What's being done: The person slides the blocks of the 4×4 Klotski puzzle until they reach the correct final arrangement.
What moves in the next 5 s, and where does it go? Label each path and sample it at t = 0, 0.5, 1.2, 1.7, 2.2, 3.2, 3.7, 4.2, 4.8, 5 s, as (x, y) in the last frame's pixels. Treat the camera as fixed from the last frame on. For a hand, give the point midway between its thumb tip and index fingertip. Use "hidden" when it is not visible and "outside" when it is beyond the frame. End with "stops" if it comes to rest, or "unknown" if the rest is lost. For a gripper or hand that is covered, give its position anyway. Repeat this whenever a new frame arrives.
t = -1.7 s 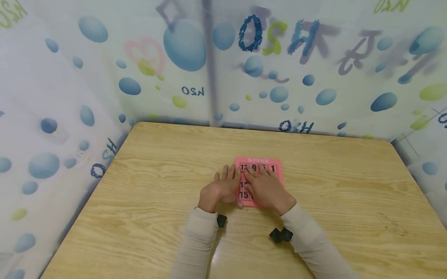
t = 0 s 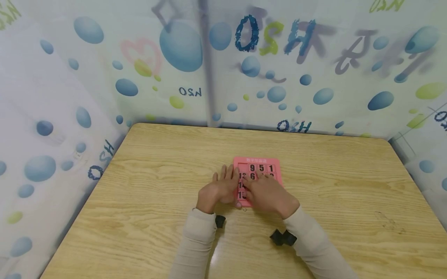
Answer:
pink number 9 tile: (253, 167) (252, 168) (249, 167) (245, 168) stops
pink number 5 tile: (262, 167) (262, 167) (262, 167) hidden hidden (260, 168) (258, 167) (255, 167) stops
right hand: (240, 185) (248, 177) (243, 177) (239, 177) unknown

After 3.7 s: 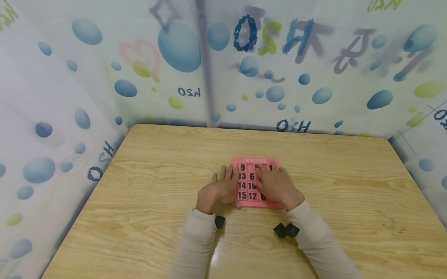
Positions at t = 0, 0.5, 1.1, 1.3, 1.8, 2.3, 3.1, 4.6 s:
pink number 1 tile: (270, 167) (270, 167) (270, 167) (270, 167) (270, 167) (269, 168) (268, 168) (261, 168)
right hand: (252, 177) (248, 177) (245, 177) (245, 177) (243, 178) (249, 174) (261, 176) (254, 178)

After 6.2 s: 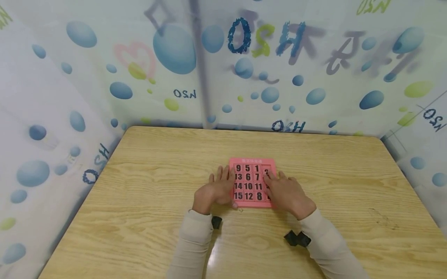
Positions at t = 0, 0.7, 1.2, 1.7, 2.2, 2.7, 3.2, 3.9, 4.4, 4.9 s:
pink number 3 tile: hidden hidden hidden (268, 186) (268, 183) (268, 180) stops
right hand: (260, 183) (260, 179) (260, 179) (262, 196) (262, 195) (262, 191) (262, 189) (262, 192) (265, 209) (265, 206)

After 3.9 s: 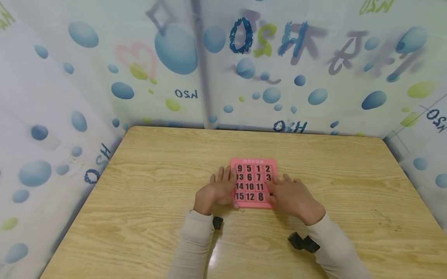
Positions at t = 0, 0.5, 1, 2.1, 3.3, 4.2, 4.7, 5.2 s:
pink number 4 tile: hidden (271, 196) (271, 196) (271, 188) stops
pink number 8 tile: (261, 197) (261, 197) (261, 197) (261, 197) (261, 196) (271, 197) hidden hidden
right hand: (263, 192) (267, 209) (266, 206) (264, 200) (258, 210) (271, 211) (257, 205) (245, 212)

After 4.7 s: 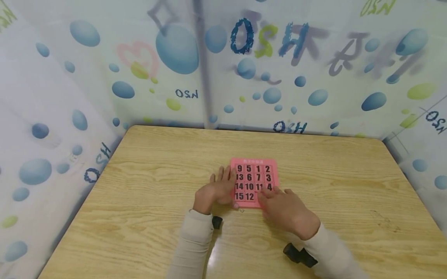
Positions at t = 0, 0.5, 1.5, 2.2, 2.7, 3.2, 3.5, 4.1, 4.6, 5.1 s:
pink number 12 tile: (249, 197) (250, 197) (258, 197) (259, 196) (259, 196) (259, 196) (259, 196) hidden hidden hidden
pink number 15 tile: (240, 196) (240, 196) (240, 196) (240, 196) (241, 196) (247, 197) (250, 197) hidden hidden hidden
right hand: (257, 205) (245, 212) (251, 210) (247, 206) (234, 205) (240, 206) (243, 205) (235, 198) stops

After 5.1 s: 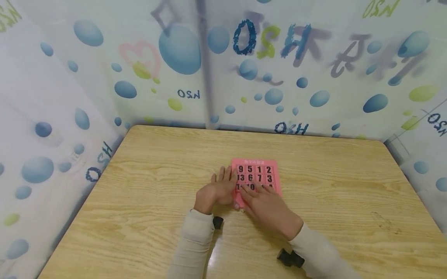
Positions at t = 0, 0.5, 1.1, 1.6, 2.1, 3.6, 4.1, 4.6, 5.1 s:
pink number 13 tile: (240, 177) (240, 177) (240, 177) (240, 177) (240, 177) (240, 178) (240, 180) (241, 184) (240, 187)
pink number 14 tile: (240, 188) (240, 189) (240, 193) (240, 196) stops
right hand: (238, 201) (235, 200) (236, 205) (236, 207) (236, 207) (235, 189) (235, 191) (234, 194) (234, 195)

